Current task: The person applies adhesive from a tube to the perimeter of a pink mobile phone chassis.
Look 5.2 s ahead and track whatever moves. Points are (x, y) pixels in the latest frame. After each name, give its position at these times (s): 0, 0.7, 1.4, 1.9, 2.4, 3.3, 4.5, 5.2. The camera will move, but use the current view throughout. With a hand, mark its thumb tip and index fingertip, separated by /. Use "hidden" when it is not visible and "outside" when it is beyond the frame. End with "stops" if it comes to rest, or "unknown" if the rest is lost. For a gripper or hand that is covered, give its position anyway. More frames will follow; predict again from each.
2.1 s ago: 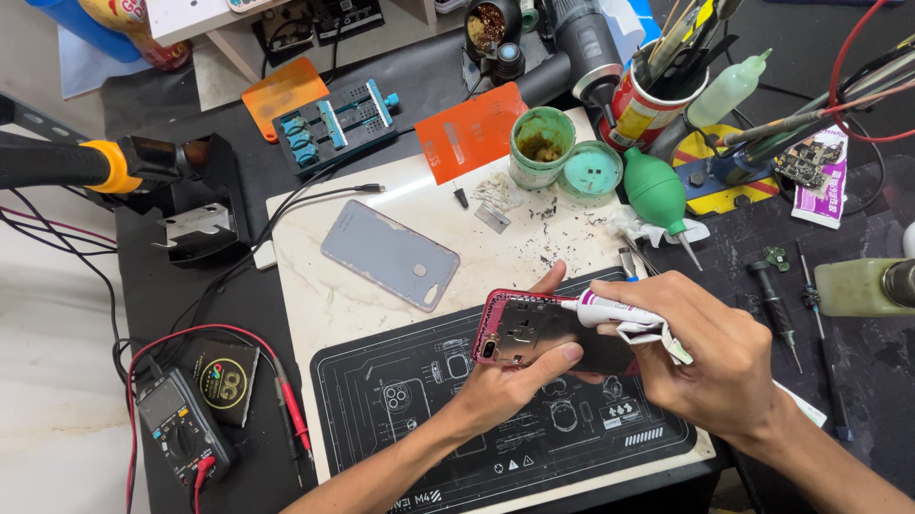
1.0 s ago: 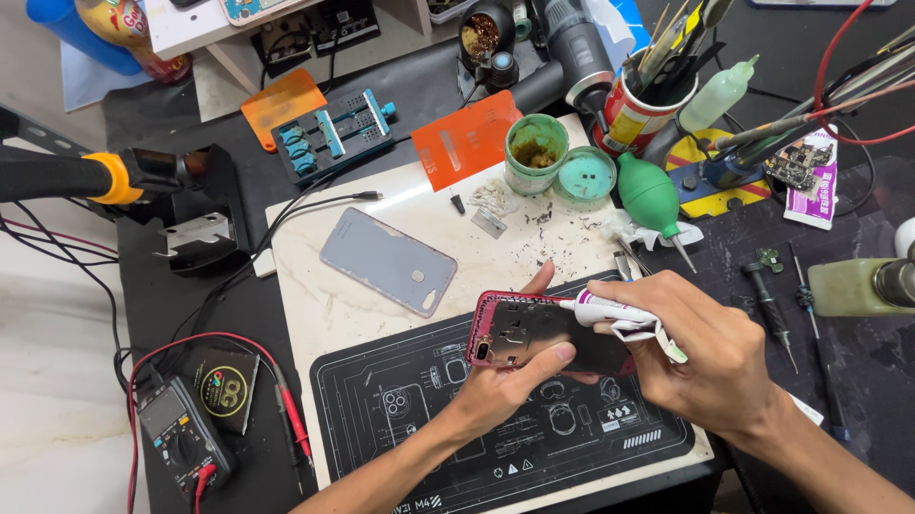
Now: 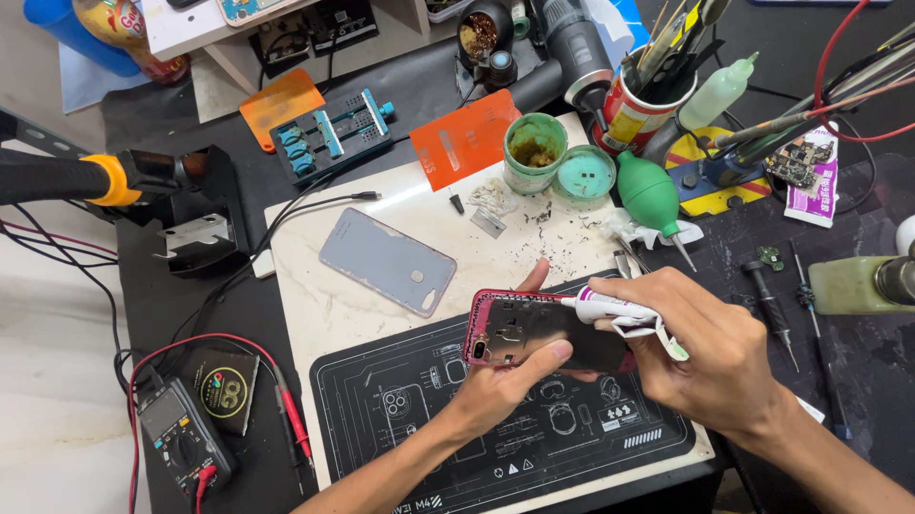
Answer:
left hand: (564, 348)/(541, 266) (561, 345)/(532, 261) (558, 345)/(540, 267) (561, 345)/(569, 295) (558, 344)/(524, 258) (555, 341)/(521, 258) (552, 340)/(516, 256) (548, 339)/(513, 256)

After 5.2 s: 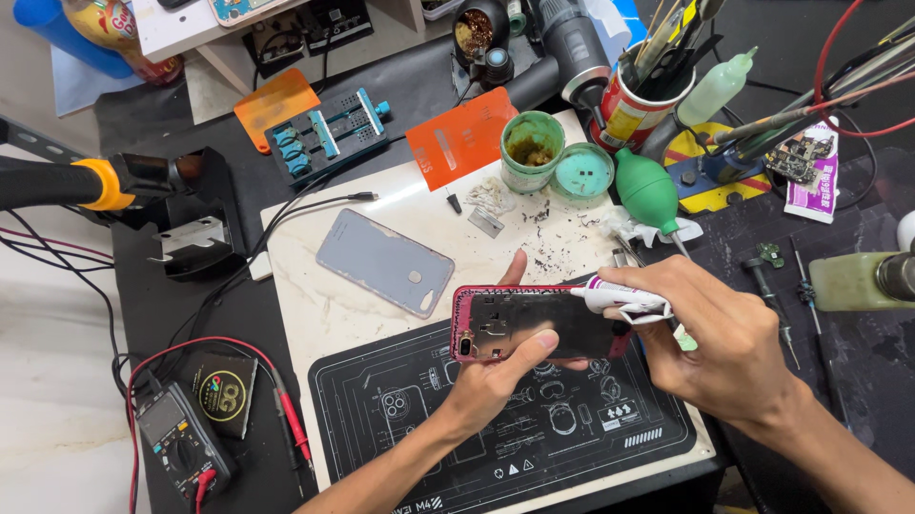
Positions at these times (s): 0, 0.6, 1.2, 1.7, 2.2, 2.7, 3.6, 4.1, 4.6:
left hand: (547, 338)/(511, 255) (545, 336)/(505, 255) (543, 335)/(500, 255) (543, 334)/(502, 251) (540, 333)/(497, 251) (538, 331)/(491, 251) stops

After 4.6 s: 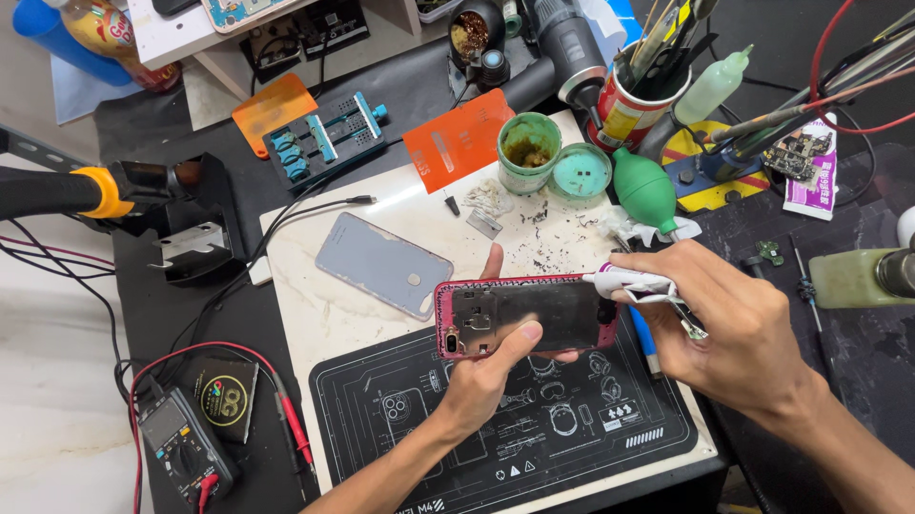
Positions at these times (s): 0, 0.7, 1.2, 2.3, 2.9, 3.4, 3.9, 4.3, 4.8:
pink phone chassis: (525, 316) (504, 321) stops
white and purple adhesive tube: (633, 286) (618, 293) stops
left hand: (531, 330)/(483, 252) (545, 331)/(524, 262) (542, 333)/(538, 281) (541, 331)/(538, 281) (541, 333)/(539, 284) (540, 330)/(540, 286) (539, 332)/(538, 284) (539, 332)/(535, 279) (536, 330)/(531, 280)
right hand: (643, 299)/(622, 254) (610, 307)/(604, 266) (618, 313)/(605, 267) (625, 317)/(602, 269) (627, 314)/(607, 267) (621, 314)/(606, 269) (621, 315)/(609, 271) (616, 310)/(609, 268) (623, 314)/(611, 268)

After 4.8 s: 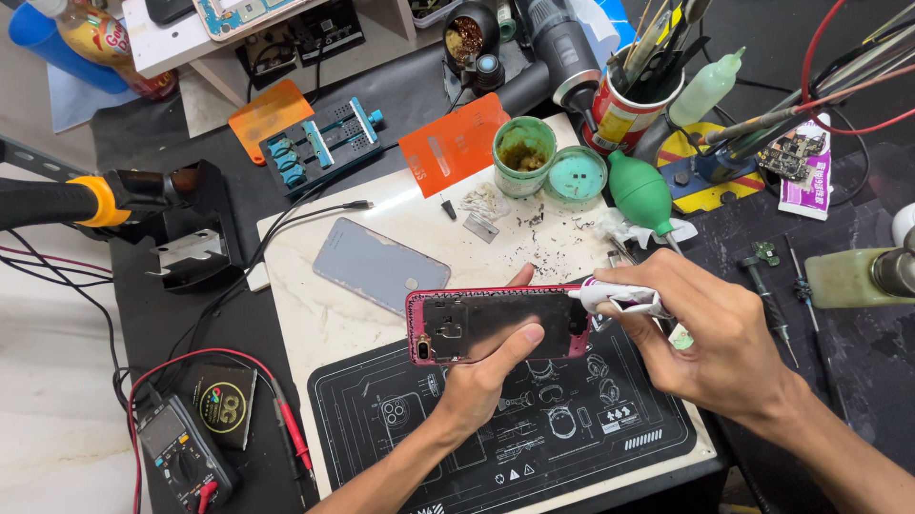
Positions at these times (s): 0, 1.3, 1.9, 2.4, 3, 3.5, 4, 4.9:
pink phone chassis: (497, 324) (495, 323) (493, 321) (492, 321) (490, 318) (488, 318) stops
left hand: (534, 333)/(529, 282) (533, 331)/(522, 276) (529, 329)/(518, 272) (527, 327)/(516, 271) (527, 325)/(513, 267) (524, 323)/(510, 265) stops

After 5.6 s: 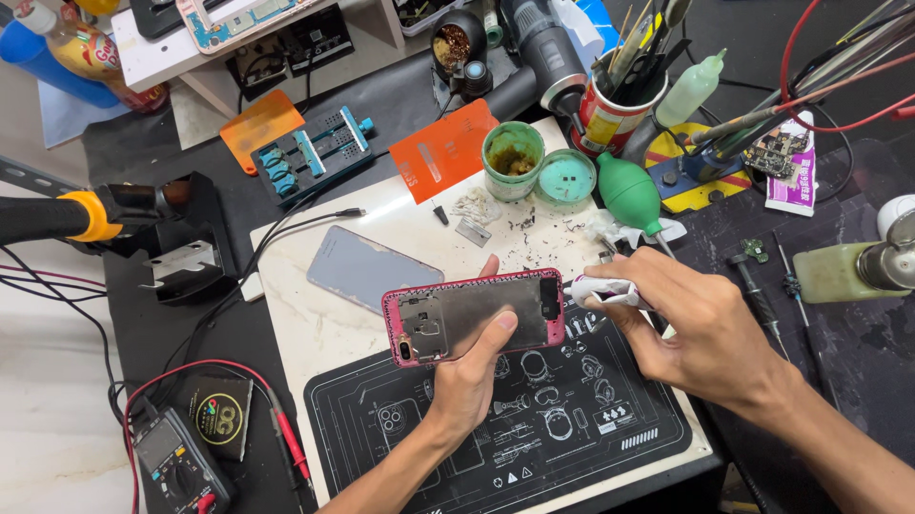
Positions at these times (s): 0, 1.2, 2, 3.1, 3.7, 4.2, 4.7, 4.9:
white and purple adhesive tube: (603, 293) (595, 297) (591, 302) (584, 308) (583, 311) stops
left hand: (507, 317)/(493, 263) (504, 312)/(488, 260) (500, 311)/(485, 260) (495, 309)/(479, 255) (493, 306)/(478, 253) stops
right hand: (609, 310)/(594, 267) (603, 316)/(585, 278) (600, 320)/(581, 288) (594, 327)/(573, 293) (594, 332)/(572, 296) (595, 333)/(574, 298) (590, 338)/(571, 302) (590, 339)/(570, 303)

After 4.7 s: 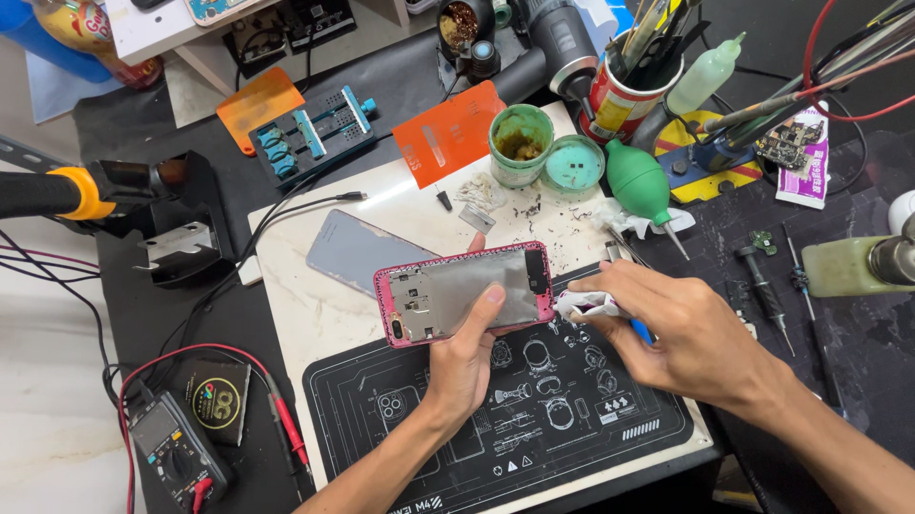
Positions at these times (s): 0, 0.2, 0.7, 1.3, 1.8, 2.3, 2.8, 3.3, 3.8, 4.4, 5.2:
pink phone chassis: (463, 294) (463, 293) (462, 292) (462, 292) (463, 291) (465, 292) (462, 291) (461, 285) (561, 277) (563, 340) (548, 341)
white and purple adhesive tube: (586, 306) (586, 306) (582, 309) (577, 314) (575, 316) (573, 320) (628, 265) (544, 300) (605, 242) (659, 250) (606, 313)
left hand: (495, 292)/(478, 237) (493, 291)/(476, 238) (493, 289)/(477, 237) (492, 289)/(476, 237) (495, 290)/(477, 235) (495, 290)/(478, 237) (484, 288)/(469, 237) (519, 328)/(486, 257) (574, 438)/(558, 283) (550, 335)/(553, 309) (552, 342)/(555, 301)
right hand: (596, 328)/(578, 291) (596, 328)/(578, 292) (594, 332)/(575, 293) (586, 336)/(569, 296) (582, 336)/(569, 300) (584, 341)/(564, 301) (614, 282)/(599, 259) (568, 291)/(527, 299) (627, 234)/(582, 238) (660, 264)/(632, 238) (593, 319)/(588, 278)

